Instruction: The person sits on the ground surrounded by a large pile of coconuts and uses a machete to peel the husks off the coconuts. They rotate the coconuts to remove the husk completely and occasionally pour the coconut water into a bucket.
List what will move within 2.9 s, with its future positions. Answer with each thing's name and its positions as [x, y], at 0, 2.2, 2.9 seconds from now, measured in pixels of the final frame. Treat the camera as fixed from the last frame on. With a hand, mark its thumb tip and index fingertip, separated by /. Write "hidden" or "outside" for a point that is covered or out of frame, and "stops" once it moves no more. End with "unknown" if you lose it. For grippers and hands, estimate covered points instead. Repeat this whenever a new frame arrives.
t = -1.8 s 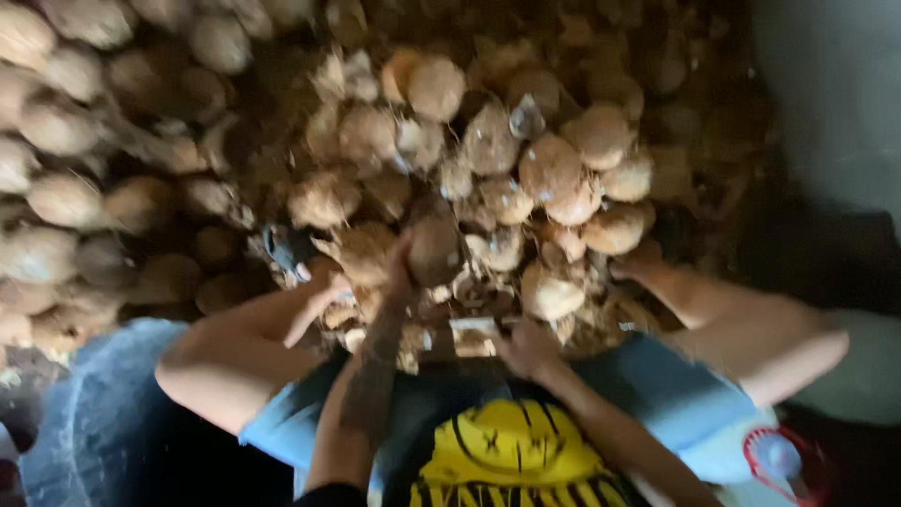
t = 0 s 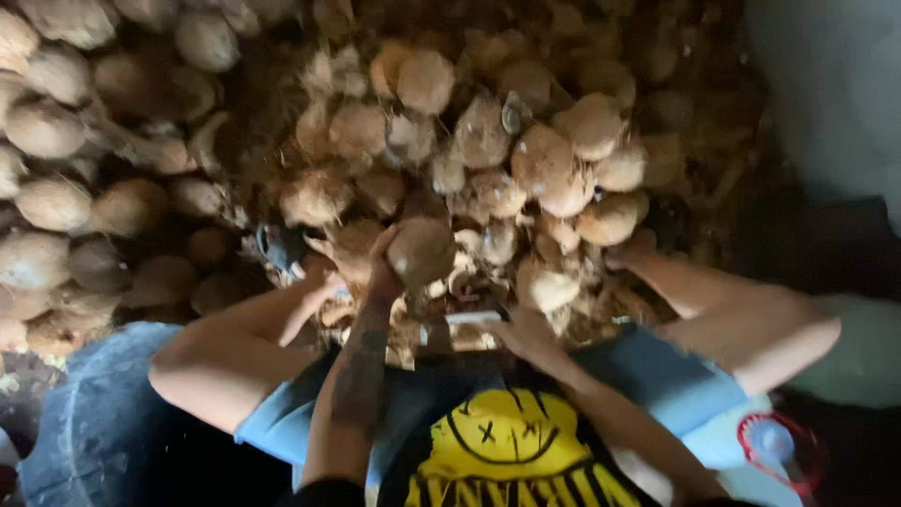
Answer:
curved machete with dark handle: [486, 293] [478, 291] [491, 275]
right hand: [477, 327]/[502, 345] [484, 334]/[504, 354] [488, 344]/[499, 354]

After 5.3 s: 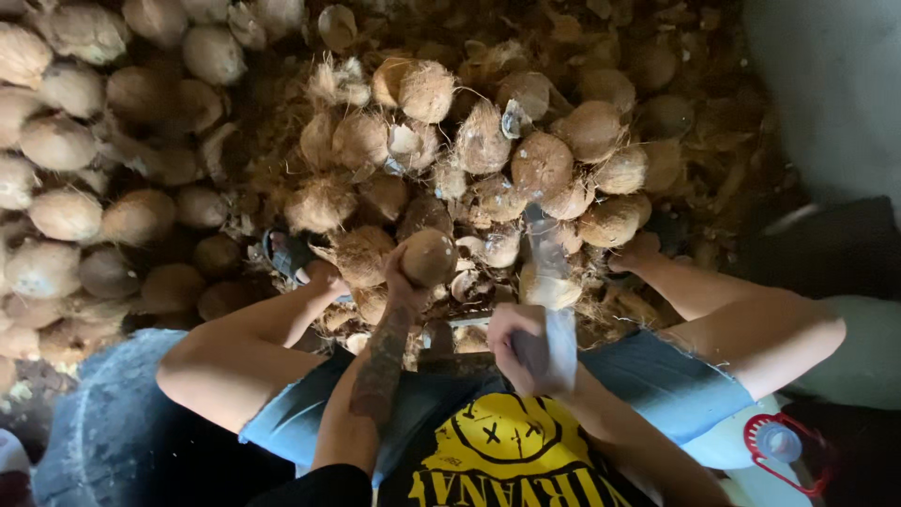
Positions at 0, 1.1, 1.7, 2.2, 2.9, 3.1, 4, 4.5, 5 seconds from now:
curved machete with dark handle: [552, 289] [574, 300] [598, 366] [608, 346] [473, 284] [465, 289] [478, 300] [458, 287] [474, 290]
left hand: [404, 247]/[414, 249] [395, 236]/[424, 233] [393, 239]/[413, 239] [394, 235]/[418, 237] [409, 244]/[427, 243] [402, 238]/[423, 237] [394, 238]/[415, 231] [394, 237]/[418, 233] [397, 235]/[421, 236]
right hand: [513, 332]/[509, 340] [545, 311]/[531, 304] [491, 324]/[501, 336] [506, 311]/[511, 333] [475, 338]/[511, 362] [483, 350]/[517, 364] [484, 389]/[494, 409] [471, 339]/[505, 363] [486, 345]/[503, 351]

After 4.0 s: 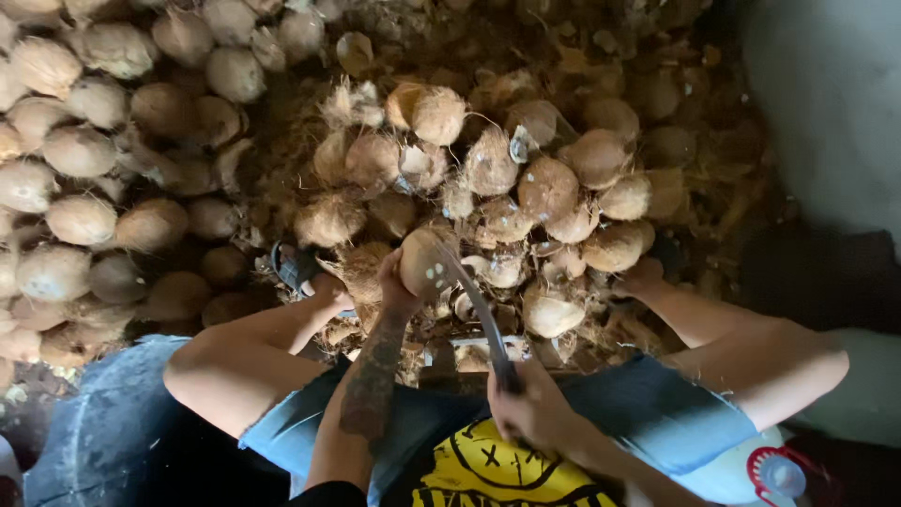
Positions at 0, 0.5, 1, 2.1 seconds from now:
curved machete with dark handle: [481, 313] [461, 299] [476, 303] hidden
right hand: [484, 402]/[494, 423] [472, 351]/[505, 377] [486, 358]/[502, 365] [487, 360]/[505, 372]

